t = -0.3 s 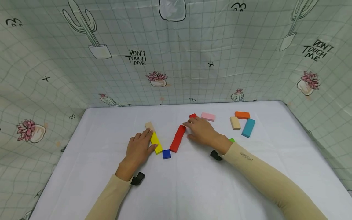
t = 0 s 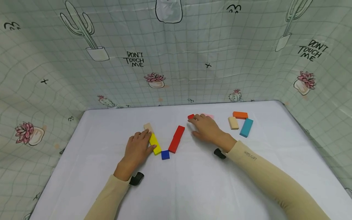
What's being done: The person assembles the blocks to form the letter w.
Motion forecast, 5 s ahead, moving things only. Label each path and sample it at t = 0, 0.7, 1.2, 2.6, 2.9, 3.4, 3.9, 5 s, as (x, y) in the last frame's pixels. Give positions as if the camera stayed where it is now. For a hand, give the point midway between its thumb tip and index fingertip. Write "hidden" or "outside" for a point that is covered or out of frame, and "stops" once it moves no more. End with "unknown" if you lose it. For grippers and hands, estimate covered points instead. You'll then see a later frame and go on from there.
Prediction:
small red square block: (191, 117) (191, 117) (192, 118) (191, 121) (191, 124) (190, 125) stops
left hand: (155, 139) (171, 137) (179, 138) unknown
right hand: (192, 126) (196, 121) (196, 119) (193, 121) (193, 123) (192, 125) (190, 126) (200, 122)

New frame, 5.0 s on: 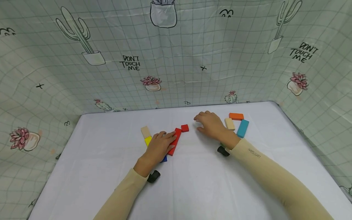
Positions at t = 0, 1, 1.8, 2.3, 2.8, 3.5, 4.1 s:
natural wood rectangular block: (230, 124) (230, 124) (229, 124) (230, 126) (230, 127) (218, 128) (202, 133)
right hand: (197, 124) (225, 123) (231, 126) (230, 127) (229, 128) (218, 129) (202, 133)

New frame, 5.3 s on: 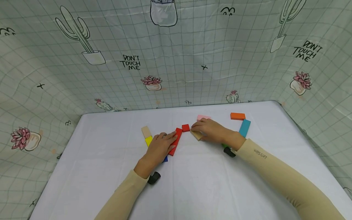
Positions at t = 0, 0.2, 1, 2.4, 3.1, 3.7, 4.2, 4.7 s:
pink rectangular block: (203, 117) (203, 117) hidden (204, 120) (207, 124) (209, 131) (209, 140) (208, 146)
right hand: (197, 134) (197, 134) (202, 124) (204, 119) (207, 124) (210, 131) (210, 140) (209, 145)

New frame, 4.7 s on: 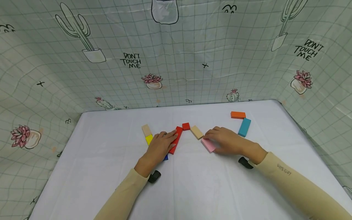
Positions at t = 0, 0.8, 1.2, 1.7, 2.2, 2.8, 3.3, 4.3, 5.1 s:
left hand: (178, 140) (178, 140) (178, 140) (178, 140) (178, 140) (178, 140) (178, 140) (192, 141) (204, 139)
right hand: (209, 144) (207, 145) (207, 145) (207, 144) (209, 144) (220, 142) (225, 143) (229, 144) (224, 147)

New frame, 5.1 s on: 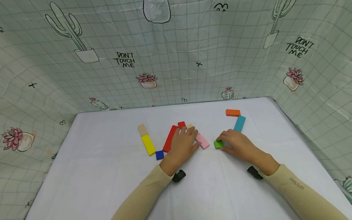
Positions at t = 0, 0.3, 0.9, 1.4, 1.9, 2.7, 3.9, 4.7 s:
right hand: (220, 145) (217, 148) (215, 149) (215, 149) (216, 145) (233, 128) (239, 125) (236, 129)

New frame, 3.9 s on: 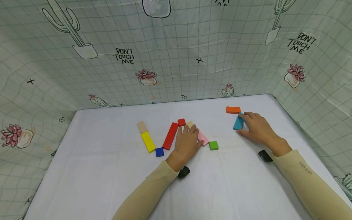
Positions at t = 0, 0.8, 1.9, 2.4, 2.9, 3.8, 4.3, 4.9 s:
teal rectangular block: (239, 122) (237, 125) (224, 134) stops
right hand: (239, 123) (236, 127) (224, 135) (222, 136) (222, 135) (232, 121) (235, 113) (233, 113)

